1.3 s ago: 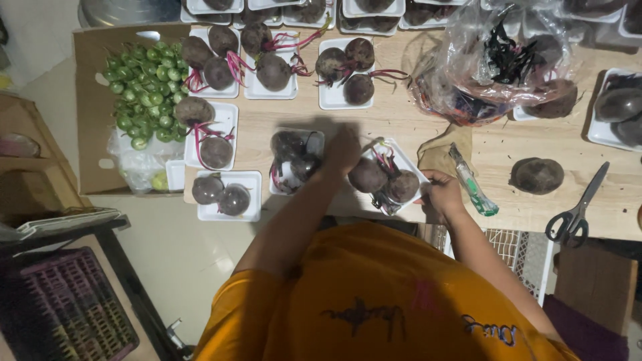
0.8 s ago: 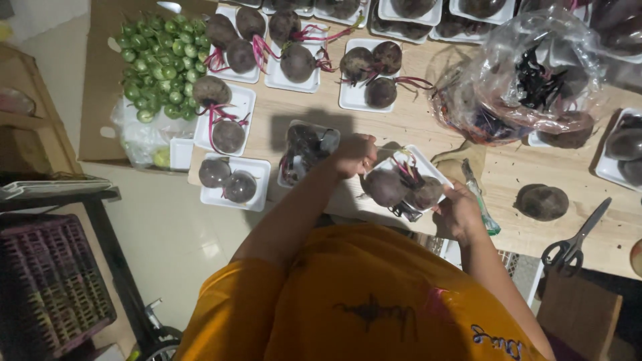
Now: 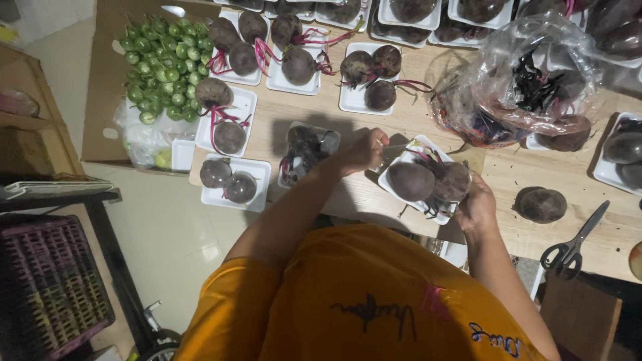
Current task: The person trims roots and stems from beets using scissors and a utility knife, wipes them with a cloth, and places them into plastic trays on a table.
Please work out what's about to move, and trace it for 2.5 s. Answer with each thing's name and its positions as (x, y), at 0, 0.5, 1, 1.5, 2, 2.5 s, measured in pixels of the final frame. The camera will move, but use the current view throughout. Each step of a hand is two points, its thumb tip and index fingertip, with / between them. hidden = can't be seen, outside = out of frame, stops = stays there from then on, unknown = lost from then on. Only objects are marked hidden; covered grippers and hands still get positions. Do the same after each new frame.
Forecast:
white foam tray with two beets: (426, 180) (410, 183) (402, 187) (404, 190) (406, 166) (405, 163)
left hand: (380, 161)/(386, 143) (394, 137)/(397, 133) (391, 139)/(391, 138) (381, 153)/(379, 144) (388, 158)/(383, 157) (385, 154)/(384, 159)
right hand: (461, 179)/(458, 174) (446, 182)/(441, 175) (437, 189)/(432, 179) (438, 189)/(434, 177) (437, 182)/(437, 173) (449, 181)/(437, 175)

